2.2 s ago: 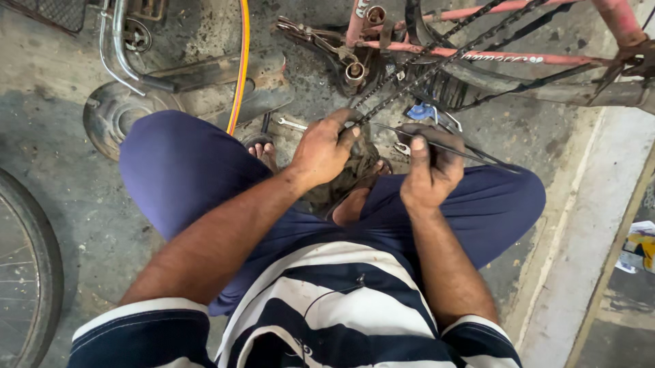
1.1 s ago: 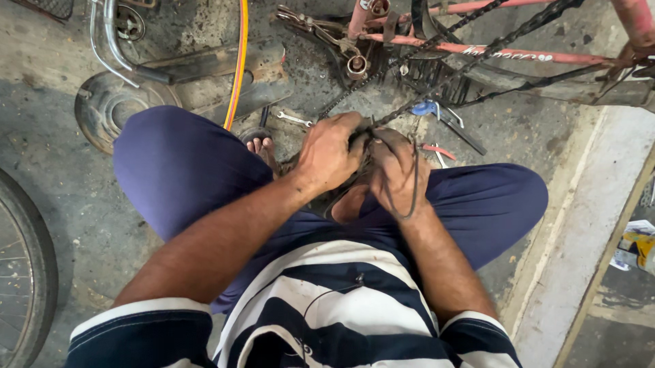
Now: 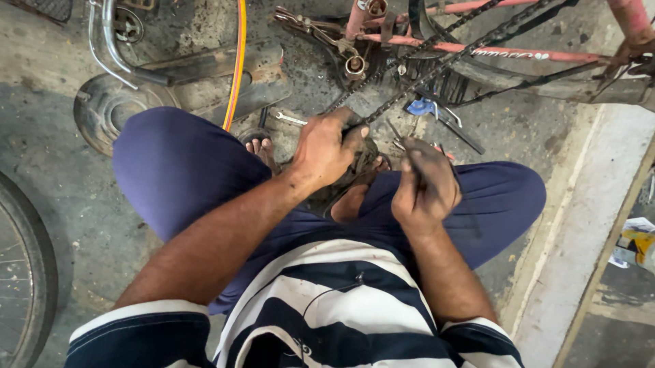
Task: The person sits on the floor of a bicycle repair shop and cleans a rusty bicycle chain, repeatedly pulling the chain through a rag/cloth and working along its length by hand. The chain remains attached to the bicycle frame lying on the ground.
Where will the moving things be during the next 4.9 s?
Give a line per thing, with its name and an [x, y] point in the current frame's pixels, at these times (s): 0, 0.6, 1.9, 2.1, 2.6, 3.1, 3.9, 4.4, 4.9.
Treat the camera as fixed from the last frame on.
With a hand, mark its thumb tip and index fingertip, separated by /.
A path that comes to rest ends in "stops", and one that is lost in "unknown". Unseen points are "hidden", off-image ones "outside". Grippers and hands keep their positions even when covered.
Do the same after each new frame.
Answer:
bent wire tool: [430, 179] [457, 170] [460, 173] [458, 173] [482, 158] [432, 180] [455, 171] [416, 195] [467, 171]
left hand: [363, 130]/[353, 125] [363, 134]/[356, 127] [371, 134]/[362, 129] [371, 135]/[370, 130] [368, 134]/[366, 125] [369, 138]/[369, 130] [364, 135]/[360, 128] [365, 133]/[360, 125] [366, 140]/[359, 133]
right hand: [411, 159]/[414, 156] [423, 154]/[431, 150] [423, 148]/[430, 146] [417, 147]/[426, 143] [451, 149]/[458, 145] [411, 151]/[415, 151] [416, 147]/[422, 142] [392, 163]/[389, 157] [428, 148]/[433, 144]

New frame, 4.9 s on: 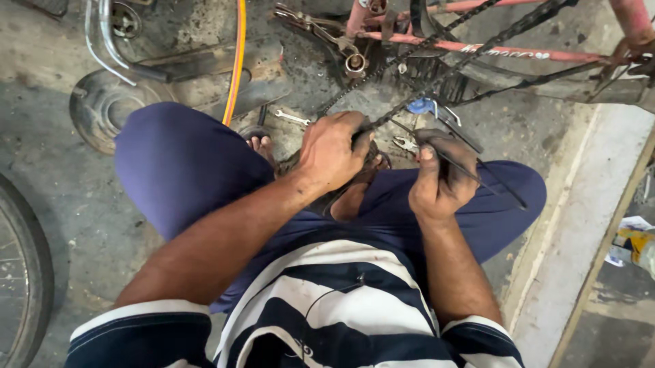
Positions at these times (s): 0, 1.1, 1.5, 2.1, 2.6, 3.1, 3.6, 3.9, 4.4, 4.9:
bicycle chain: [422, 91] [424, 87] [427, 92] [422, 86] [421, 86] [420, 83] [423, 88] [423, 83] [422, 88] [425, 77]
bent wire tool: [469, 170] [473, 138] [462, 117] [470, 143] [477, 141] [461, 126] [421, 167] [462, 146] [424, 171] [480, 145]
right hand: [430, 147]/[435, 142] [439, 130]/[447, 126] [440, 113]/[445, 107] [430, 133]/[439, 127] [446, 134]/[453, 131] [429, 132]/[433, 129] [401, 141]/[409, 139] [433, 137]/[441, 134] [400, 148]/[407, 145] [448, 138]/[455, 135]

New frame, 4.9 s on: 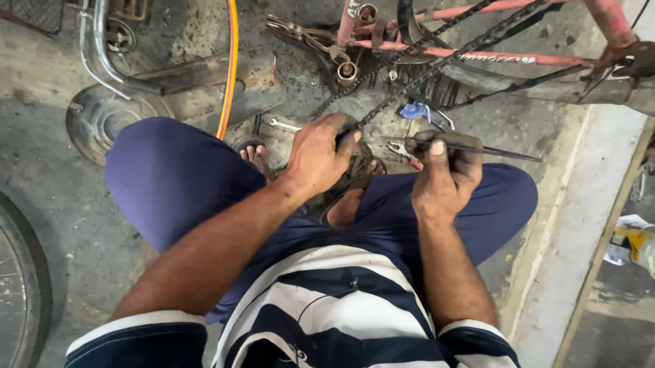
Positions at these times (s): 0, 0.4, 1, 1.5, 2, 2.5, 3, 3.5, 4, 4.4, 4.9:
bicycle chain: [414, 84] [422, 87] [426, 96] [428, 100] [428, 100] [426, 92] [427, 92] [421, 89] [416, 86] [428, 98] [414, 86]
bent wire tool: [471, 149] [465, 154] [468, 182] [459, 180] [468, 187] [454, 185] [432, 177] [483, 168] [452, 160] [478, 133] [446, 167]
left hand: [356, 136]/[352, 126] [367, 138]/[355, 133] [364, 149]/[365, 136] [368, 158]/[366, 141] [365, 157]/[363, 142] [363, 150]/[358, 137] [369, 151]/[365, 137] [363, 145]/[361, 134] [362, 142]/[356, 137] [366, 153]/[358, 145] [361, 136]/[352, 145]
right hand: [439, 143]/[446, 140] [431, 145]/[450, 142] [429, 160]/[445, 157] [420, 150]/[434, 149] [429, 154]/[441, 156] [412, 156]/[425, 157] [398, 144]/[404, 143] [433, 148]/[445, 145] [406, 142]/[412, 141] [427, 123]/[427, 119] [409, 143]/[421, 144]

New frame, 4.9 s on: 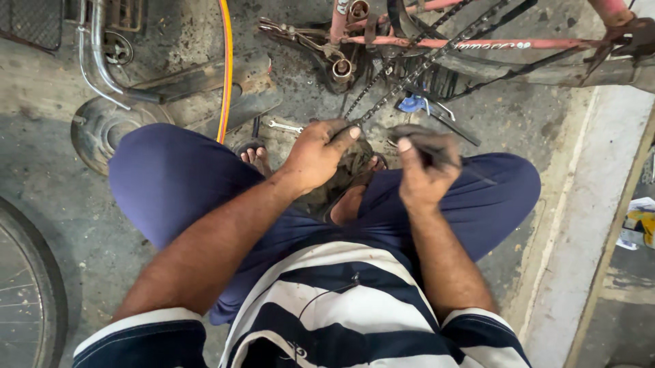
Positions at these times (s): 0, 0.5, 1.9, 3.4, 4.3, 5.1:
bicycle chain: [409, 79] [407, 85] [403, 84] [405, 85] [408, 90] [410, 95]
bent wire tool: [445, 158] [423, 173] [427, 168] [455, 183] [409, 196] [442, 174]
left hand: [358, 132]/[351, 142] [354, 135]/[348, 144] [350, 141]/[347, 141] [353, 143]/[347, 144] [357, 146]/[353, 142] [359, 153]/[359, 145]
right hand: [407, 137]/[419, 137] [391, 149]/[402, 150] [392, 146]/[402, 147] [411, 154]/[423, 158] [377, 159]/[385, 162] [395, 148]/[406, 150]

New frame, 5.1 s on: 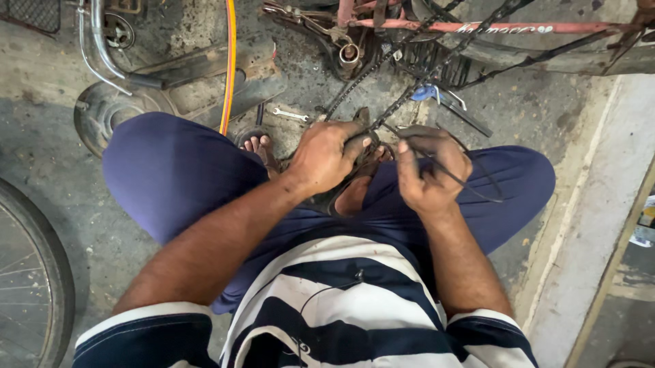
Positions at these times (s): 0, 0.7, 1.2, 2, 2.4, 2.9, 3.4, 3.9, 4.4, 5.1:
bicycle chain: [420, 83] [423, 93] [419, 91] [419, 86] [421, 88] [417, 83] [417, 82] [420, 85] [413, 79] [438, 69]
bent wire tool: [450, 167] [431, 151] [430, 181] [441, 190] [458, 126] [462, 164] [473, 157] [447, 172] [518, 203] [411, 170]
right hand: [402, 139]/[413, 141] [397, 137]/[402, 135] [394, 147]/[401, 147] [398, 158]/[408, 161] [433, 125]/[442, 119] [411, 146]/[422, 146] [421, 141]/[434, 141] [399, 146]/[407, 148] [510, 152]/[524, 159] [387, 152]/[388, 147]

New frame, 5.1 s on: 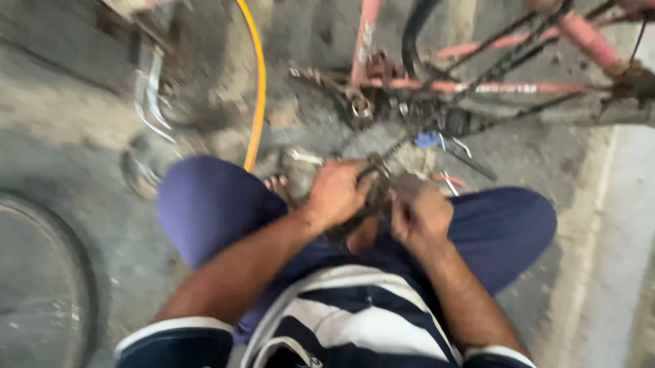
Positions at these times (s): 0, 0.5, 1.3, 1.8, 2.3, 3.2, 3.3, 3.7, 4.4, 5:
bicycle chain: [440, 121] [425, 86] [417, 100] [417, 91] [408, 85] [406, 105] [405, 107] [397, 104] [388, 107] [379, 117]
bent wire tool: [420, 210] [421, 198] [426, 180] [395, 163] hidden hidden hidden hidden hidden hidden
dirty olive rag: [368, 204] [368, 204] [368, 204] [368, 204] [368, 204] [368, 204] [368, 204] [368, 204] [368, 204] [341, 204]
left hand: [376, 176]/[372, 170] [359, 150]/[352, 151] [370, 168]/[369, 147] [368, 153]/[357, 128] [339, 144]/[332, 131] [334, 155]/[331, 139] [334, 157]/[335, 142] [322, 147]/[326, 136] [317, 141]/[320, 138] [320, 160]/[327, 116]
right hand: [397, 192]/[397, 188] [399, 171]/[402, 167] [392, 170]/[397, 162] [389, 176]/[391, 156] [382, 151]/[379, 139] [347, 141]/[344, 135] [346, 144]/[342, 138] [347, 150]/[343, 142] [353, 149]/[350, 139] [359, 184]/[365, 169]

